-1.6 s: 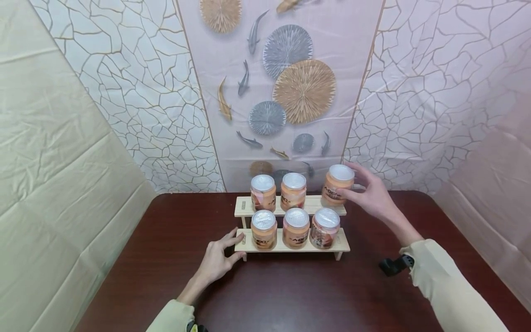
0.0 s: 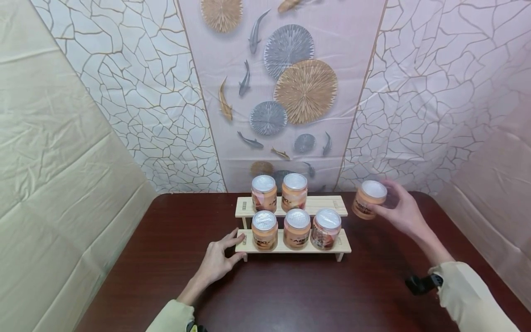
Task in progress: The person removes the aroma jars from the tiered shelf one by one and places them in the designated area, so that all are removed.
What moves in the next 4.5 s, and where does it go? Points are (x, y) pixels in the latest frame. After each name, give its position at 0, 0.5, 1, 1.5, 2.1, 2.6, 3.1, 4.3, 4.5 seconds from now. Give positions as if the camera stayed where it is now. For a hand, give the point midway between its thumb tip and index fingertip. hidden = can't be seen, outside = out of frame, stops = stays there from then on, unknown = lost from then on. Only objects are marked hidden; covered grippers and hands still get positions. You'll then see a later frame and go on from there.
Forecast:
orange aroma jar with silver lid: (369, 199) (368, 211) (366, 218) (364, 221) stops
right hand: (377, 194) (376, 205) (375, 212) (373, 215) (374, 216) (360, 192) (317, 187) (301, 184) (301, 184)

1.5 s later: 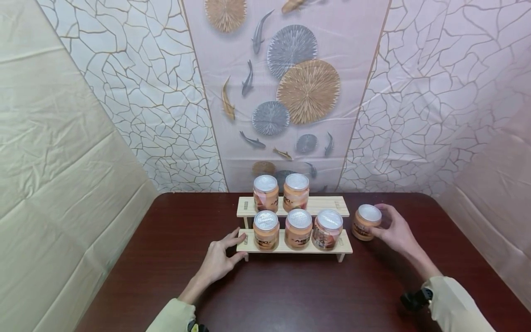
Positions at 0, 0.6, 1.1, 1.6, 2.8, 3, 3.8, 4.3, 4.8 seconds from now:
orange aroma jar with silver lid: (296, 192) (296, 192) (296, 192) (296, 192) (296, 191) (296, 191) (303, 188) (324, 179) (349, 174)
right hand: (375, 216) (375, 217) (362, 192) (319, 187) (303, 184) (303, 184) (309, 180) (331, 172) (355, 165)

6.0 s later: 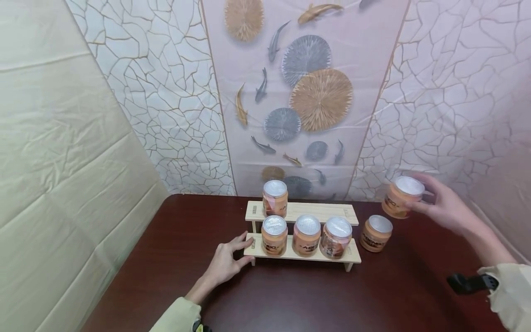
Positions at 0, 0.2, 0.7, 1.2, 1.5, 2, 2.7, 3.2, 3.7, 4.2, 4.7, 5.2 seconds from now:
orange aroma jar with silver lid: (402, 197) (407, 201) (412, 215) (411, 224) (406, 231) (402, 235) (401, 237) (405, 237) stops
right hand: (411, 187) (415, 193) (418, 208) (418, 218) (415, 223) (411, 230) (411, 232) (419, 206) (365, 195) (317, 193) (295, 194) (288, 194)

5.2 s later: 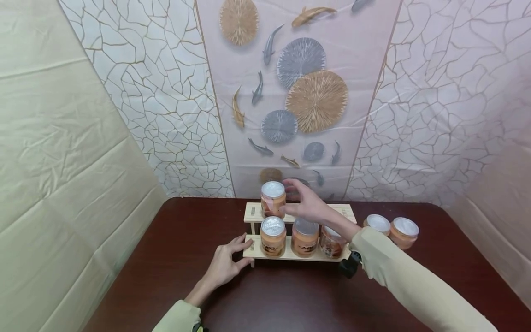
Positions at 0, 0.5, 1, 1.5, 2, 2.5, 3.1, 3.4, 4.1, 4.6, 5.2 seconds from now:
orange-pink aroma jar with silver lid: (273, 199) (273, 200) (274, 199) (274, 199) (281, 196) (299, 187) (333, 182) (353, 184) (396, 191) (425, 201) (438, 213)
right hand: (286, 194) (280, 192) (279, 193) (279, 192) (288, 187) (306, 178) (340, 173) (361, 175) (406, 183) (432, 193) (450, 204)

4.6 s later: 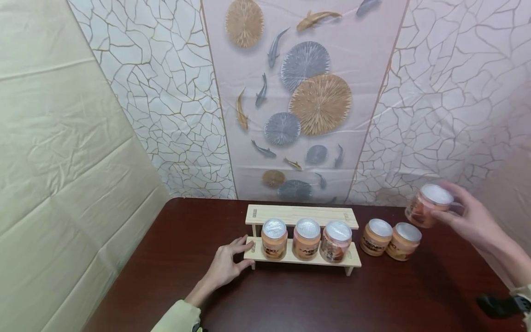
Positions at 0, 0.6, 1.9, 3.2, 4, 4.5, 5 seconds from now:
orange-pink aroma jar with silver lid: (429, 206) (442, 218) (436, 241) (431, 245) stops
right hand: (435, 198) (454, 210) (444, 231) (439, 237) (436, 218) (369, 234) (350, 238)

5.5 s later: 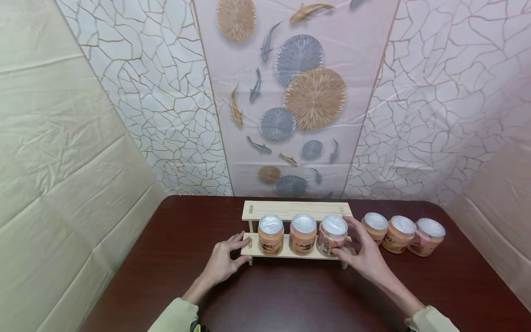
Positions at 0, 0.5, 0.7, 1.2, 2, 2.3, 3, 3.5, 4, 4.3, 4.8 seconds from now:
orange-pink aroma jar with silver lid: (332, 236) (332, 236) (332, 235) (334, 236) (366, 234) (375, 236) (381, 247) (381, 250) (381, 252) (381, 252) (386, 250)
right hand: (342, 232) (340, 231) (340, 231) (343, 231) (375, 230) (384, 234) (391, 243) (391, 248) (391, 250) (390, 247) (349, 232)

